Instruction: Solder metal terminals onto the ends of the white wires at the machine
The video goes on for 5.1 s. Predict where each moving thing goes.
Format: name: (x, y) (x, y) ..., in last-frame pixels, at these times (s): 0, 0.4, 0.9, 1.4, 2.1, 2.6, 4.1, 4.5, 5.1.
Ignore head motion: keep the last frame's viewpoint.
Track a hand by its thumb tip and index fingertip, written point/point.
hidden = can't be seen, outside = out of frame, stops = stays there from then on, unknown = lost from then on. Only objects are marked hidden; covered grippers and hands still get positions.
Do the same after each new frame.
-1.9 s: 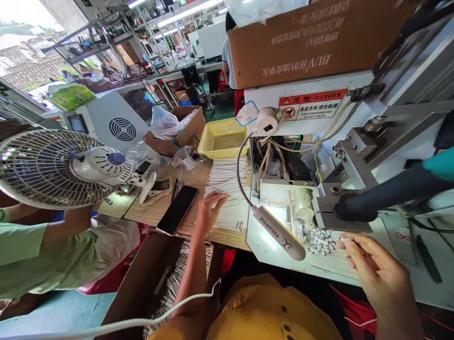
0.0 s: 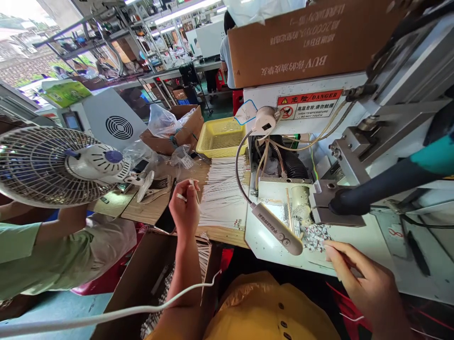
small bunch of white wires: (193, 195) (188, 199) (226, 227) (192, 259) (237, 246) (242, 250) (240, 258) (191, 214) (222, 200)
left hand: (193, 183)/(196, 182) (188, 191)/(192, 189) (224, 227)/(232, 222) (172, 239)/(177, 237) (231, 222)/(234, 218) (238, 225)/(243, 222) (239, 233)/(241, 244) (203, 211)/(198, 201) (228, 203)/(230, 199)
right hand: (327, 251)/(324, 247) (288, 277)/(279, 276) (239, 238)/(230, 218) (232, 254)/(231, 256) (248, 268)/(260, 283) (251, 264)/(258, 280) (243, 265)/(247, 280) (273, 285)/(266, 272) (329, 240)/(327, 238)

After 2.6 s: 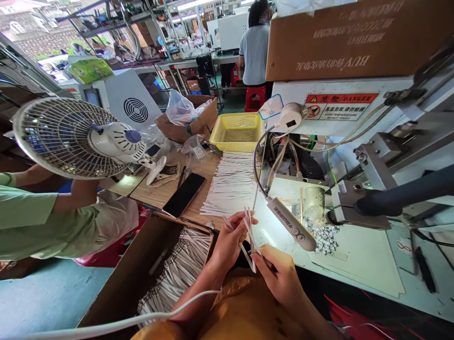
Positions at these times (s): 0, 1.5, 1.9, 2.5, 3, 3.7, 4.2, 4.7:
small bunch of white wires: (249, 241) (246, 248) (204, 200) (230, 193) hidden hidden hidden hidden
left hand: (249, 217)/(252, 215) (247, 224)/(248, 236) (216, 198)/(212, 188) (236, 195)/(238, 193) (264, 215)/(267, 222) (302, 227)/(303, 225) unknown
right hand: (257, 255)/(262, 272) (249, 255)/(250, 270) (277, 277)/(271, 265) (336, 243)/(334, 241) (339, 240)/(331, 236) (308, 226)/(314, 240) stops

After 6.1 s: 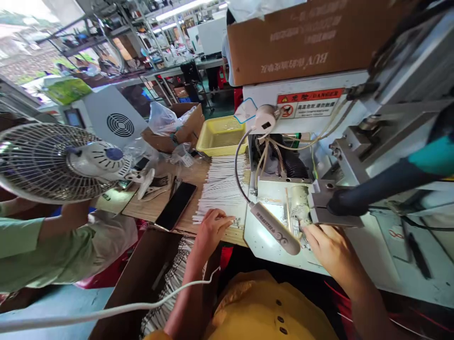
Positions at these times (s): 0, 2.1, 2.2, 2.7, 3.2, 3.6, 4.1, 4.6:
left hand: (231, 222)/(235, 216) (280, 221)/(286, 235) (280, 221)/(287, 237) (224, 212)/(229, 207) (229, 201)/(231, 201) (265, 219)/(276, 225) (286, 219)/(293, 234) (285, 220)/(292, 237)
right hand: (306, 226)/(301, 233) (298, 226)/(305, 239) (298, 225)/(307, 240) (353, 235)/(351, 236) (345, 233)/(346, 235) (317, 235)/(308, 232) (298, 224)/(305, 238) (298, 225)/(305, 237)

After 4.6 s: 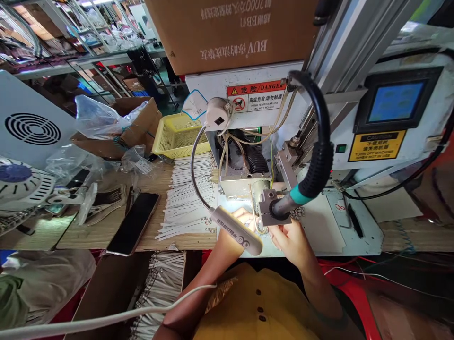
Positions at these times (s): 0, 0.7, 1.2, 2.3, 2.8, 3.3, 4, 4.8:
left hand: (254, 217)/(262, 232) (203, 216)/(209, 212) (199, 209)/(201, 205) unknown
right hand: (266, 220)/(273, 230) (308, 217)/(305, 217) (306, 215)/(307, 215) (267, 218)/(273, 231) (266, 220)/(273, 229) (270, 224)/(271, 233) (308, 212)/(307, 212) (272, 218)/(272, 229)

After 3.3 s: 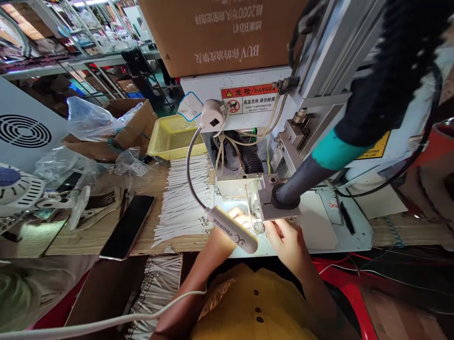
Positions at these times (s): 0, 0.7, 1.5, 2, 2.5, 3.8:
left hand: (238, 223)/(247, 225) (194, 209)/(197, 208) (249, 220)/(256, 229) unknown
right hand: (265, 224)/(266, 232) (302, 211)/(302, 211) (267, 217)/(268, 229) (261, 219)/(269, 231) (262, 219)/(269, 230) (291, 217)/(289, 210)

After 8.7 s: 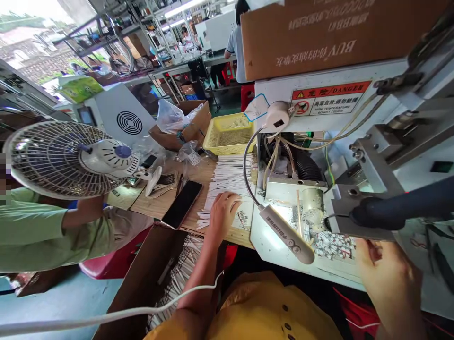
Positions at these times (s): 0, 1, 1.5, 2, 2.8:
left hand: (239, 202)/(242, 200) (295, 228)/(292, 235) unknown
right hand: (363, 238)/(361, 235) (310, 230)/(321, 248) (312, 231)/(318, 244) (318, 241)/(314, 251) (357, 248)/(353, 242)

